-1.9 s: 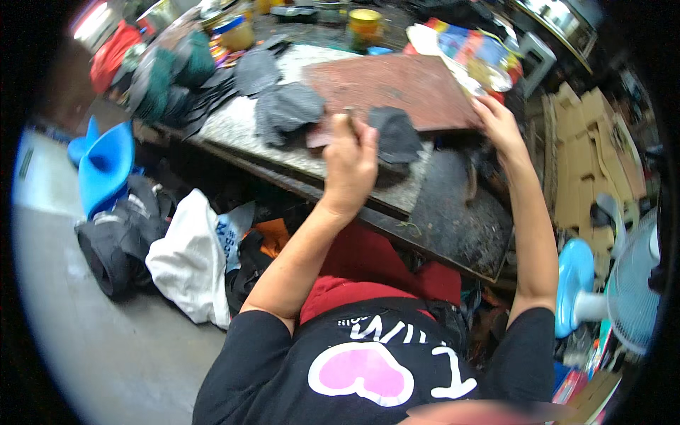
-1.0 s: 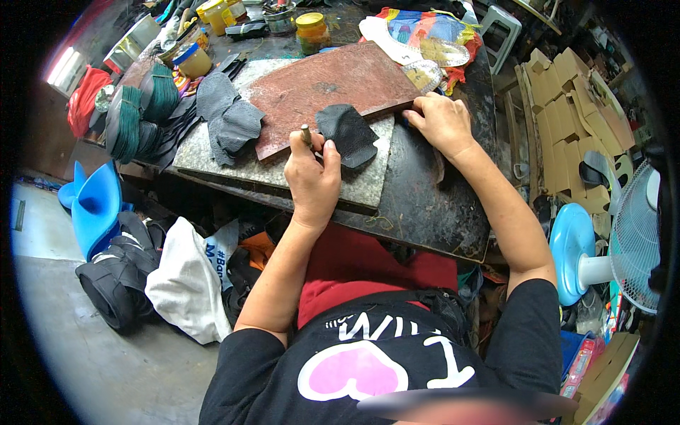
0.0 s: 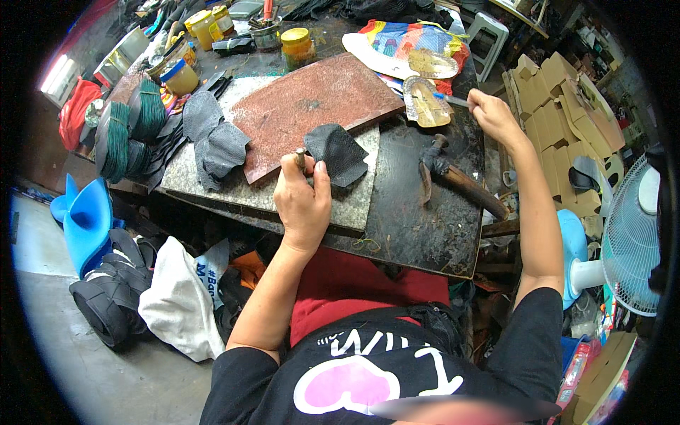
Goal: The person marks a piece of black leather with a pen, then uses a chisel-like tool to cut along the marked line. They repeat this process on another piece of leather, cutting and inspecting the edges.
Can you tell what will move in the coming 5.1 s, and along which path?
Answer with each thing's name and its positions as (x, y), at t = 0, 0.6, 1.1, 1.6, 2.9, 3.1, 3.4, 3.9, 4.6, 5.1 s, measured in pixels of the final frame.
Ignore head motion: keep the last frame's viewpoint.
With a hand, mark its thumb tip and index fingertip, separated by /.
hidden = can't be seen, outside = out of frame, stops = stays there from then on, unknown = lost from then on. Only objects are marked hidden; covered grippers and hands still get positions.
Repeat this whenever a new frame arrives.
metal chisel-like punch: (301, 159) (315, 150) (295, 141) (303, 140) (285, 161) (285, 161) (285, 161) (285, 161) (285, 161) hidden
clear pen with blue ends: (455, 100) (426, 89) (389, 79) (369, 106) (345, 128) (345, 126) (345, 131) (348, 131) (348, 132) (356, 120)
yellowish perforated pattern template: (432, 64) (449, 57) (369, 144) (362, 154) (353, 172) (358, 167) (356, 169) (353, 173) (359, 170) (364, 163)
left hand: (319, 165)/(307, 164) (332, 169)/(316, 163) (297, 155)/(289, 146) (299, 153)/(291, 142) (338, 200)/(317, 162) (325, 198)/(310, 161) (313, 194)/(307, 161) (332, 194)/(311, 165) (311, 193)/(304, 163) (317, 186)/(316, 168)
right hand: (475, 107)/(471, 104) (465, 55)/(467, 58) (386, 106)/(380, 104) (379, 135)/(375, 114) (369, 140)/(363, 128) (368, 140)/(365, 128) (367, 143)/(365, 131) (369, 146)/(366, 133) (366, 147)/(366, 132) (373, 140)/(369, 129)

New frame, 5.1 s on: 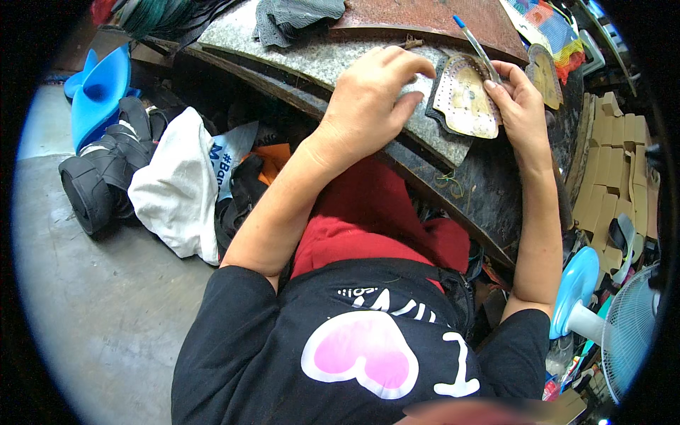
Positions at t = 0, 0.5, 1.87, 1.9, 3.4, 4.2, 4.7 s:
clear pen with blue ends: (477, 48) (475, 48) (469, 62) (469, 62) (472, 82) (468, 85) (458, 78)
yellowish perforated pattern template: (467, 96) (466, 96) (461, 103) (461, 103) (459, 102) (460, 103) (459, 108)
left hand: (415, 94)/(424, 72) (415, 99)/(421, 80) (426, 107)/(430, 78) (426, 107)/(431, 79) (427, 103)/(445, 82) (431, 110)/(438, 84) (431, 113)/(442, 91)
right hand: (485, 78)/(482, 65) (485, 76)/(483, 63) (477, 88)/(480, 72) (477, 87)/(479, 72) (479, 141)/(477, 85) (479, 145)/(477, 89) (474, 101)/(467, 74)

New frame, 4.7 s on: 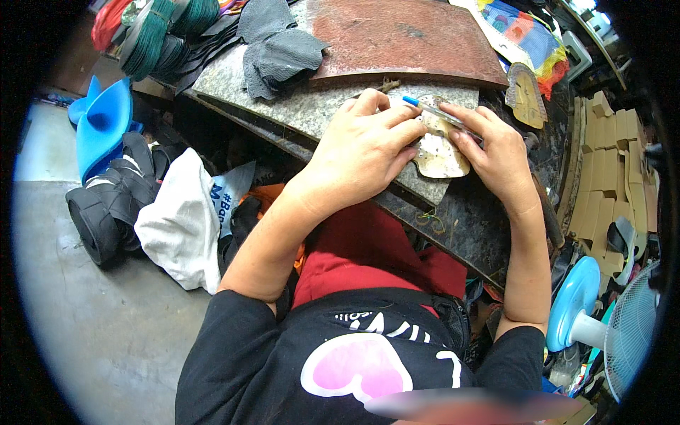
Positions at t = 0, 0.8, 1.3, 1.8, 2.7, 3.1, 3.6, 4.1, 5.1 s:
clear pen with blue ends: (438, 113) (446, 95) (444, 99) (444, 107) (444, 95) (456, 96) (457, 88) (457, 91) (451, 97)
left hand: (411, 153)/(421, 130) (410, 140)/(423, 119) (407, 142)/(422, 118) (410, 155)/(417, 124) (411, 153)/(426, 122) (409, 152)/(425, 118) (407, 132)/(428, 116) (412, 134)/(426, 114) (409, 152)/(427, 110)
right hand: (455, 135)/(447, 107) (449, 125)/(455, 99) (448, 126)/(455, 98) (451, 130)/(449, 102) (455, 123)/(449, 104) (452, 119)/(451, 99) stops

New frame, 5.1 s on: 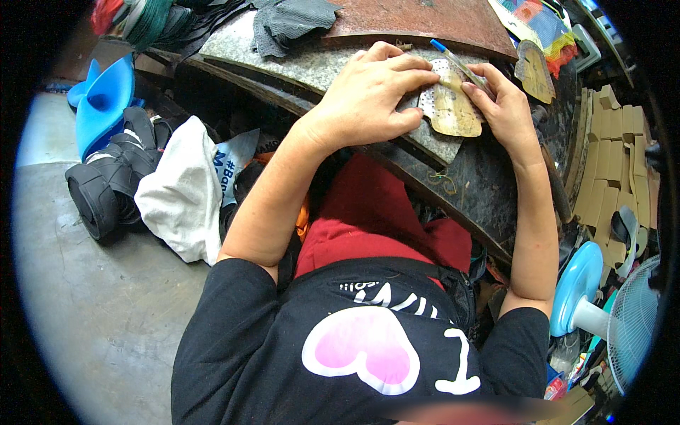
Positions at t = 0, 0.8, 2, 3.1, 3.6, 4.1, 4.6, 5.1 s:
clear pen with blue ends: (461, 66) (478, 63) (476, 65) (469, 72) (466, 75) (466, 76) (487, 61) (479, 60)
yellowish perforated pattern template: (450, 99) (453, 97) (426, 103) stops
left hand: (420, 113)/(438, 74) (422, 115)/(432, 89) (428, 122)/(426, 54) stops
right hand: (464, 85)/(468, 71) (478, 82)/(484, 79) (441, 74)/(438, 76) (426, 88)/(424, 86) (420, 88)/(423, 81) (420, 87)/(420, 78) (455, 62)/(451, 63) (445, 65)/(442, 64)

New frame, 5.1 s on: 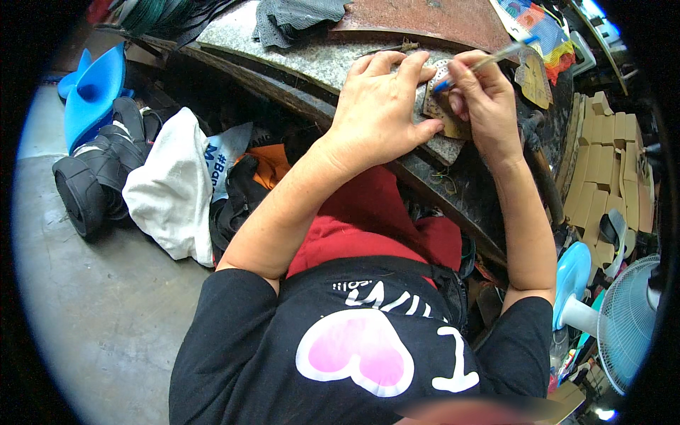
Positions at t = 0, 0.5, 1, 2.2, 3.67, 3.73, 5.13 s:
black leather piece: hidden hidden hidden (437, 87) (460, 105) (461, 105) (464, 118)
clear pen with blue ends: (484, 64) (483, 61) (478, 61) (475, 83) (519, 63) (517, 62) (521, 73)
yellowish perforated pattern template: (445, 100) (445, 100) (445, 100) (470, 126) (496, 147) (496, 147) hidden
right hand: (451, 66)/(448, 65) (445, 65)/(442, 63) (441, 65)/(439, 62) (469, 103)/(489, 90) (490, 86)/(488, 49) (491, 86)/(487, 49) (476, 90)/(469, 65)

